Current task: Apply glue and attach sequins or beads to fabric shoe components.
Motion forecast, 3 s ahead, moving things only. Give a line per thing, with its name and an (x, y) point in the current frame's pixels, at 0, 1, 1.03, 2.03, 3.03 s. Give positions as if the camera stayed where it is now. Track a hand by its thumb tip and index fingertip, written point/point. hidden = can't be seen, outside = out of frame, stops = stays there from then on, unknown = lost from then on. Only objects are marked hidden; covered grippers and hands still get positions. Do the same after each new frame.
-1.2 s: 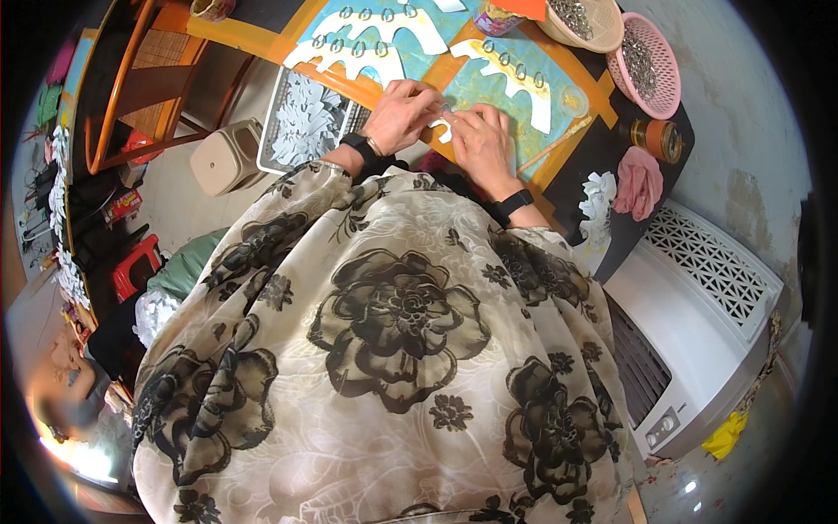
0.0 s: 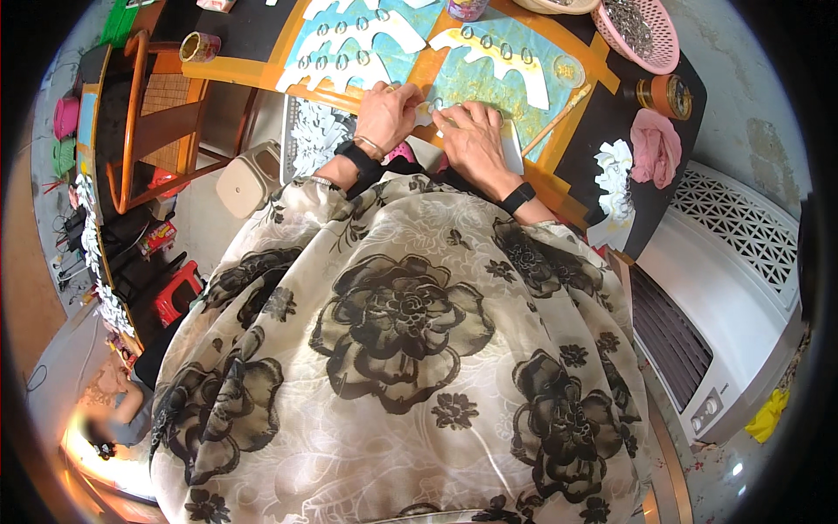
white fabric shoe piece: (461, 121) (480, 117) (479, 116) (464, 123) (467, 125)
left hand: (411, 105)/(416, 98) (446, 113)/(429, 111) (445, 114)/(429, 111) (432, 119)/(423, 114) (433, 115)/(426, 111)
right hand: (450, 137)/(438, 116) (472, 143)/(464, 132) (471, 142)/(462, 130) (461, 146)/(447, 134) (467, 137)/(445, 119)

